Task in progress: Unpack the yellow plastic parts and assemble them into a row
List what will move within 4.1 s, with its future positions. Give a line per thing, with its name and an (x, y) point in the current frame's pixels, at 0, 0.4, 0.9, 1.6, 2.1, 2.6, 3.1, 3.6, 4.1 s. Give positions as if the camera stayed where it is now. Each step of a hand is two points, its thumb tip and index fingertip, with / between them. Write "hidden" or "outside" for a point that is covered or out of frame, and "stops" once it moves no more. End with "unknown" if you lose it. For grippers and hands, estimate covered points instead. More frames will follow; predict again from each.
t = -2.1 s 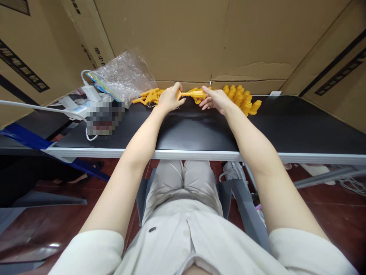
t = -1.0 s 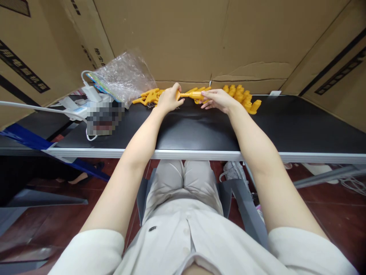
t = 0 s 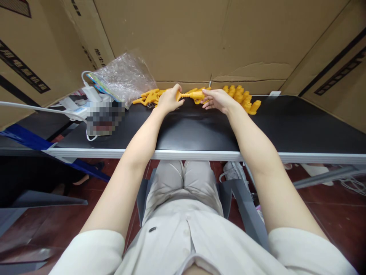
yellow plastic handle and socket assembly: (193, 95) (196, 88) (185, 91) (186, 93) (189, 98) stops
yellow plastic flared socket: (245, 108) (245, 108) (245, 108) (245, 108) (245, 108) (245, 109) (236, 110) (204, 107) (202, 101)
yellow plastic branched handle with spring: hidden hidden hidden hidden hidden hidden hidden (175, 96) (185, 101)
left hand: (182, 102)/(182, 91) (180, 101)/(180, 89) (177, 104)/(179, 104) (179, 105)/(180, 105) (176, 107)/(180, 106) (171, 109)/(178, 107) (168, 113)/(171, 106) (172, 106)/(175, 101) (184, 105)/(189, 103)
right hand: (199, 87)/(200, 96) (204, 85)/(203, 86) (190, 97)/(185, 91) (185, 105)/(187, 93) (198, 96)/(198, 86) (244, 101)/(252, 98) (236, 106)/(239, 108) (201, 111)/(205, 108) (202, 107)/(201, 101)

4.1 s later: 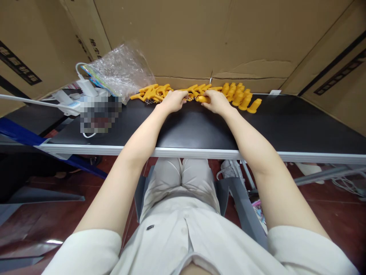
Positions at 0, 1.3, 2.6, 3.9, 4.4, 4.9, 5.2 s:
left hand: (184, 102)/(188, 100) (185, 98)/(186, 91) (178, 97)/(183, 89) (183, 97)/(182, 91) (182, 97)/(182, 90) (185, 97)/(184, 90) (184, 97)/(185, 89)
right hand: (202, 104)/(201, 98) (200, 100)/(196, 93) (201, 80)/(199, 96) (195, 92)/(202, 96) (193, 99)/(198, 91) (193, 99)/(194, 92) (193, 101)/(195, 96)

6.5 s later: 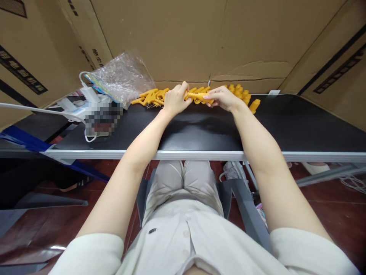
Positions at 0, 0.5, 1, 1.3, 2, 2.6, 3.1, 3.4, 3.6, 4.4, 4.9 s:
yellow plastic flared socket: (203, 97) (199, 93) (199, 93) (200, 90) (182, 96) (182, 99) stops
yellow plastic branched handle with spring: (189, 95) (183, 94) (183, 93) (184, 91) (177, 90) (179, 92) stops
yellow plastic flared socket: (246, 100) (246, 100) (246, 100) (246, 100) (246, 100) (246, 100) (243, 102) (242, 104) (241, 104) (199, 107) (199, 102)
left hand: (187, 98)/(188, 91) (182, 99)/(181, 91) (181, 98)/(182, 90) (185, 105)/(184, 83) (170, 102)/(170, 97) (172, 102)/(172, 99) (171, 103)/(170, 100) (168, 102)/(167, 99) (165, 103)/(167, 99) (159, 103)/(159, 98) (161, 98)/(166, 91)
right hand: (198, 98)/(206, 100) (200, 89)/(204, 94) (193, 94)/(201, 95) (193, 92)/(200, 88) (183, 98)/(179, 96) (181, 103)/(179, 92) (229, 89)/(236, 79) unknown

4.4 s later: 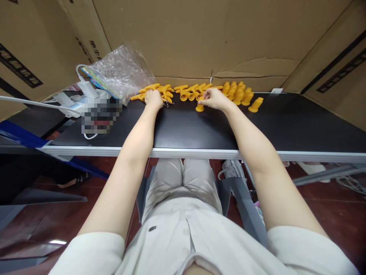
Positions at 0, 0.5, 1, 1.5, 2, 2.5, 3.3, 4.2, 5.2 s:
yellow plastic flared socket: (201, 105) (201, 99) (195, 97) (197, 93) (200, 91) (201, 92) (202, 93) (201, 90) (201, 87)
yellow plastic branched handle with spring: hidden (166, 91) (173, 91) (182, 94) (185, 95) (184, 91) (185, 92) (185, 91) (184, 89)
left hand: (159, 99)/(159, 94) (162, 94)/(166, 88) (168, 94)/(174, 87) (177, 99)/(180, 93) (183, 98)/(183, 95) (180, 95)/(182, 90) (180, 95)/(183, 91) (178, 97)/(181, 91) (179, 95)/(180, 90)
right hand: (199, 105)/(202, 100) (201, 104)/(199, 97) (195, 102)/(192, 96) (198, 99)/(195, 92) (200, 95)/(197, 89) (200, 97)/(197, 90) (195, 99)/(195, 93) (203, 78)/(202, 95) (204, 76)/(201, 95)

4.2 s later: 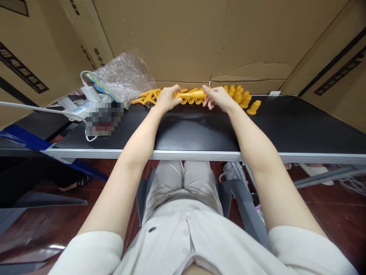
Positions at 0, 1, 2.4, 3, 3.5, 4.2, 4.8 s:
right hand: (201, 83)/(201, 98) (202, 81)/(200, 98) (204, 76)/(200, 98) (198, 83)/(199, 92) (197, 86)/(197, 91) (200, 77)/(199, 93) (196, 83)/(200, 93)

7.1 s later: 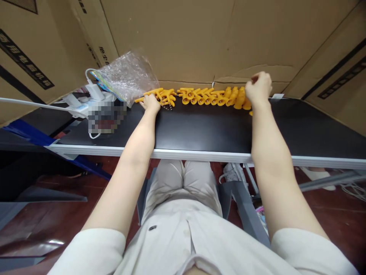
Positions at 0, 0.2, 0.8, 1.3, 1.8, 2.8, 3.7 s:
yellow plastic flared socket: (251, 113) (257, 109) (230, 104) (211, 101) (204, 99) stops
yellow plastic branched handle with spring: hidden (151, 91) (178, 87) (182, 99) (187, 98) stops
left hand: (156, 101)/(157, 98) (156, 97)/(157, 93) (179, 90)/(177, 88) (181, 102)/(182, 97) (186, 102)/(186, 98) (182, 101)/(184, 96) (182, 100)/(184, 96)
right hand: (250, 82)/(252, 79) (254, 96)/(268, 88) unknown

